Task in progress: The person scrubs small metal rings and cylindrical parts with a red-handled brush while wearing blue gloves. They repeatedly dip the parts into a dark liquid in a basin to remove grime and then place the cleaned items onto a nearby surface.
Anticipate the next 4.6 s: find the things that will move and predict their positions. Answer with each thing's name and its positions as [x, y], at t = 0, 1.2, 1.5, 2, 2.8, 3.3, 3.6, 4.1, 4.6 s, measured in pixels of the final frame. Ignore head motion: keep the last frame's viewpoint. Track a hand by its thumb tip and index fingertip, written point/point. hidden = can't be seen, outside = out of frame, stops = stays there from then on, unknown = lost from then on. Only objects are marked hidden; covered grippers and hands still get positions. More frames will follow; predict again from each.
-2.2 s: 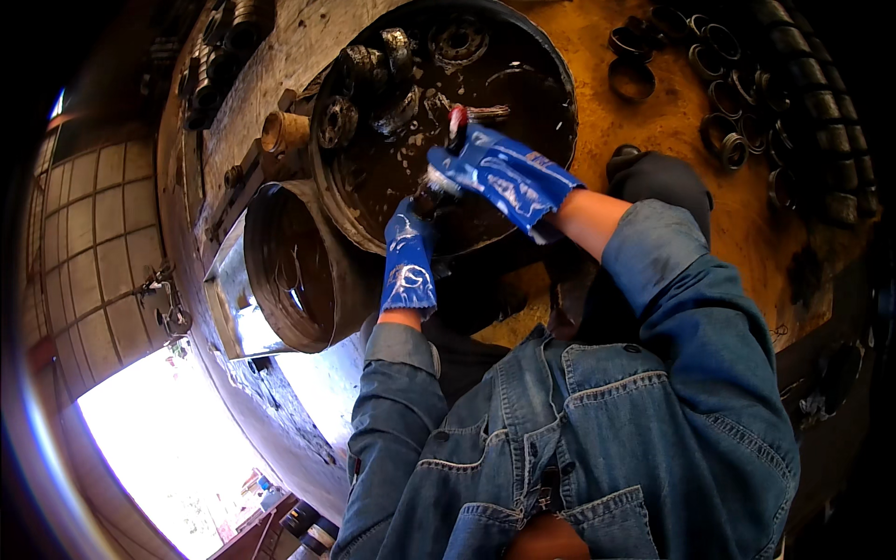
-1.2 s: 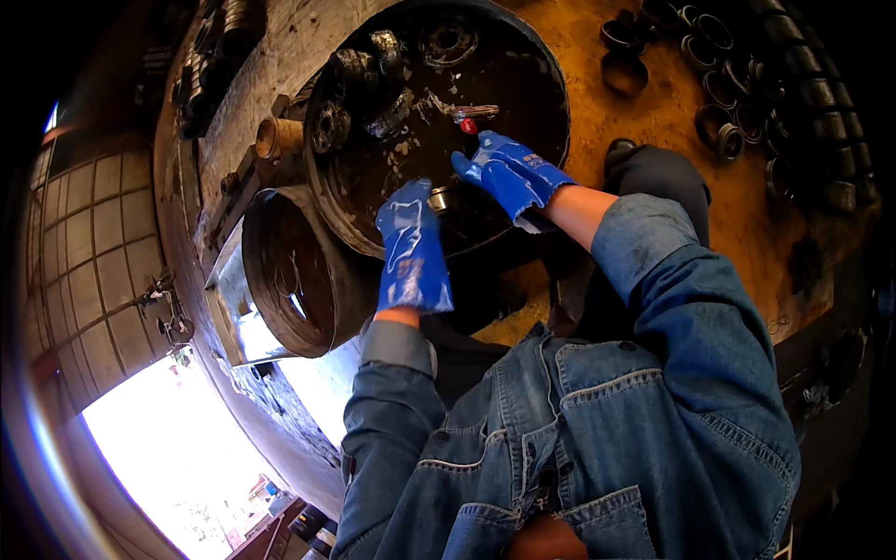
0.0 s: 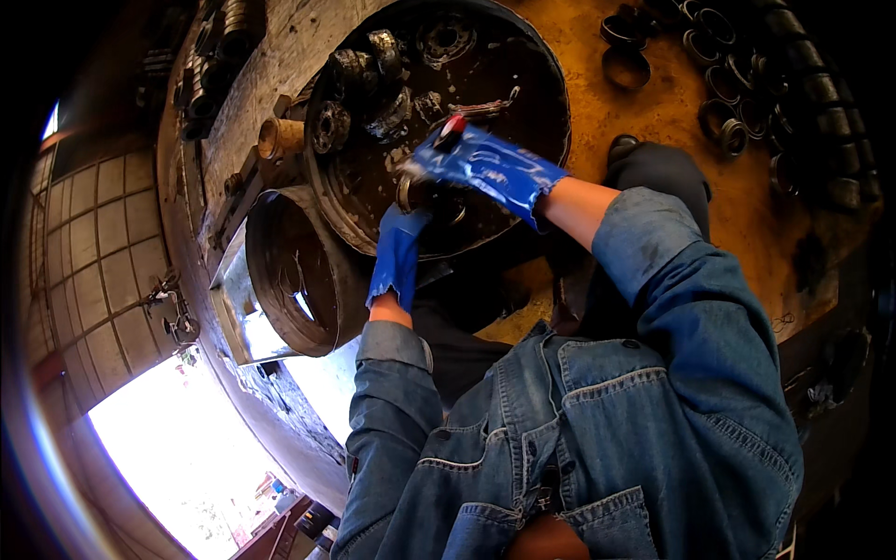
red-handled brush: [442, 143] [450, 183] [458, 128] [463, 156] [441, 222] [444, 174] [452, 172] [436, 210] [461, 163]
shiny steel ring: [428, 193] [426, 189] [440, 190] [430, 203] [418, 237] [427, 230] [427, 222] [421, 207] [429, 213]
left hand: [429, 203]/[421, 193] [423, 193]/[413, 194] [427, 205]/[412, 181] [424, 199]/[403, 184] [414, 197]/[408, 187] [427, 179]/[428, 179] [430, 170]/[427, 172] [418, 214]/[385, 203] [425, 189]/[413, 187]
right hand: [417, 167]/[427, 158] [452, 209]/[454, 193] [458, 155]/[470, 148] [446, 183]/[450, 199] [434, 220]/[431, 212] [433, 211]/[437, 214] [431, 206]/[435, 212] [439, 221]/[445, 211] [430, 190]/[434, 210]

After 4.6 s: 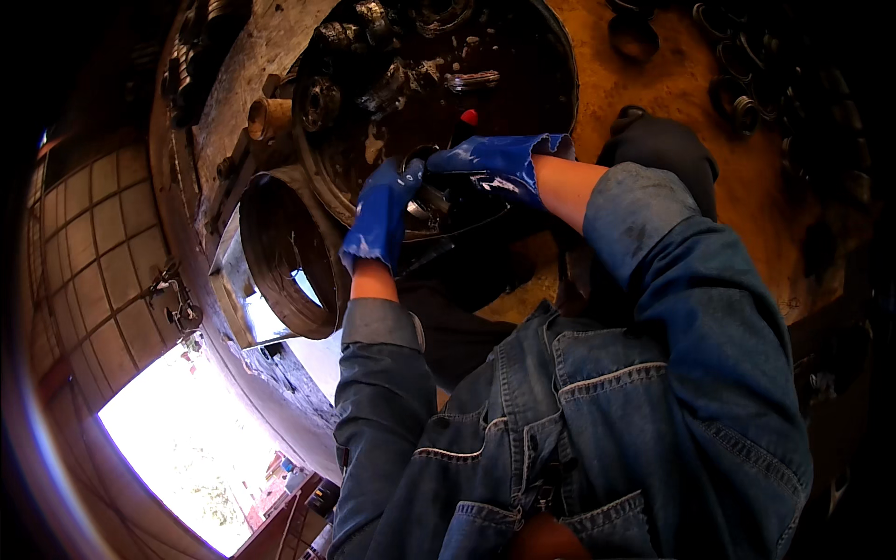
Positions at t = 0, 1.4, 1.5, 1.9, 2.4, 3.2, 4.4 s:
red-handled brush: [459, 136] [434, 174] [437, 170] [437, 174] [439, 171] [444, 167] [452, 156]
left hand: [422, 165]/[409, 163] [421, 202]/[393, 199] [421, 202]/[394, 200] [426, 179]/[420, 180] [429, 188]/[401, 185] [433, 188]/[393, 178] [433, 166]/[421, 162]
right hand: [427, 166]/[432, 187] [435, 198]/[442, 198] [435, 196]/[443, 199] [444, 201]/[448, 198] [440, 203]/[446, 195] [449, 194]/[457, 186] [452, 191]/[459, 192]

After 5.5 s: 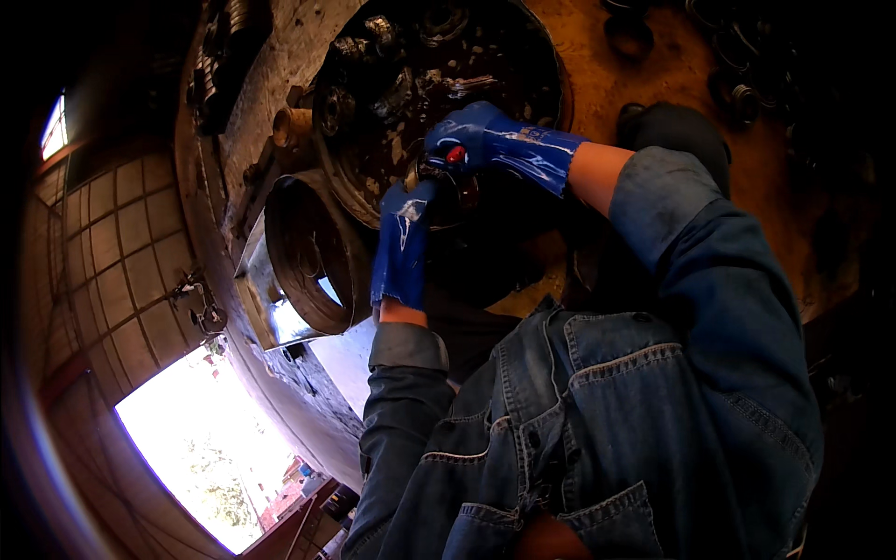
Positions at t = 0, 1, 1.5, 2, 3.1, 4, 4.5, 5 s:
red-handled brush: [454, 158] [440, 150] [451, 150] [450, 154] [450, 154] [449, 154] [463, 152] [469, 148]
shiny steel ring: [435, 182] [439, 175] [443, 170] [441, 170] [440, 173] [439, 170] [446, 170] [450, 169]
left hand: [435, 180]/[431, 180] [471, 185]/[441, 178] [470, 183]/[443, 179] [464, 184]/[437, 179] [463, 179]/[435, 182] [468, 179]/[434, 186] [464, 184]/[436, 182] [473, 183]/[441, 183]
right hand: [447, 165]/[443, 156] [473, 164]/[474, 150] [474, 154]/[468, 147] [471, 153]/[473, 147] [474, 156]/[468, 151] [471, 156]/[466, 148] [470, 158]/[470, 149] [474, 149]/[475, 143]

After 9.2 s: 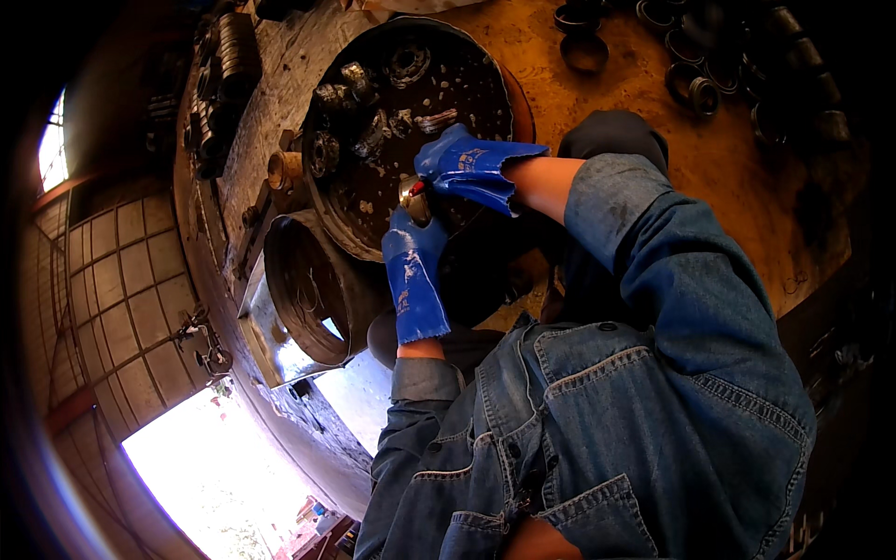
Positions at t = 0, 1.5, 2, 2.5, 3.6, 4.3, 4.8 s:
red-handled brush: [421, 185] [439, 133] [480, 59] [471, 74] [452, 140] [430, 147] [458, 210]
grimy copper-tinted metal ring: [435, 120] [435, 120] [435, 120] hidden [418, 196] [428, 193] [424, 203]
left hand: [437, 206]/[413, 208] [399, 164]/[391, 156] [446, 167]/[423, 142] [465, 117]/[457, 120] [425, 197]/[422, 202] [437, 206]/[436, 199] [424, 201]/[431, 199]
right hand: [443, 186]/[437, 179] [439, 141]/[448, 133] [460, 78]/[472, 82] [445, 77]/[457, 84] [463, 152]/[474, 143] [414, 168]/[432, 171] [436, 200]/[433, 196]

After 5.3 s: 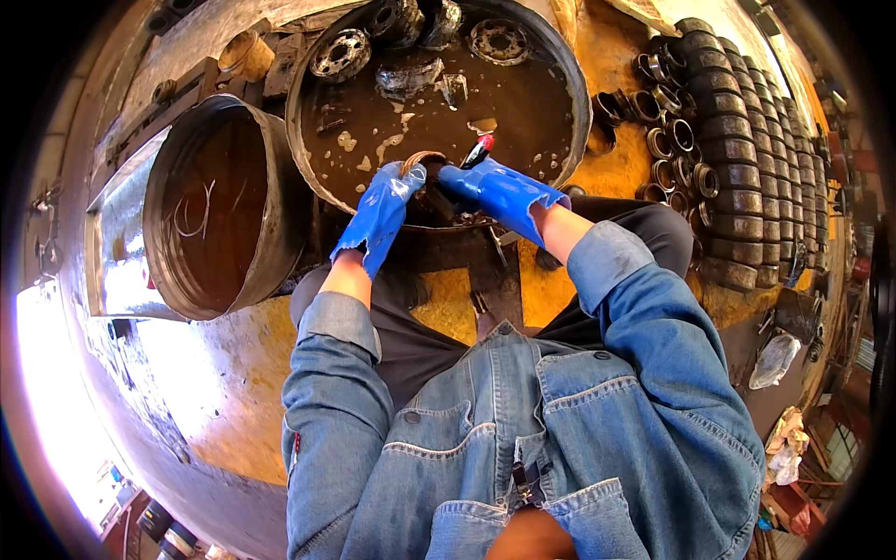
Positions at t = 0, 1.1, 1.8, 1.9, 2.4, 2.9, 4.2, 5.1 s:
red-handled brush: [472, 158] [462, 194] [489, 164] [485, 168] [451, 204] [472, 158] [446, 169] [457, 150]
grimy copper-tinted metal ring: [428, 179] [428, 182] [437, 175] [427, 182] [427, 180] [423, 199] [428, 173] [422, 161]
left hand: [420, 170]/[418, 170] [413, 166]/[415, 165] [415, 162]/[415, 163] [412, 166]/[411, 167] [426, 170]/[419, 163] [415, 169]/[404, 175] [417, 175]/[394, 174] [416, 165]/[402, 167]
right hand: [445, 173]/[444, 183] [452, 190]/[430, 175] [456, 153]/[452, 156] [453, 164]/[445, 172] [447, 201]/[450, 194] [453, 181]/[452, 192] [445, 187]/[446, 191] [442, 160]/[442, 163]

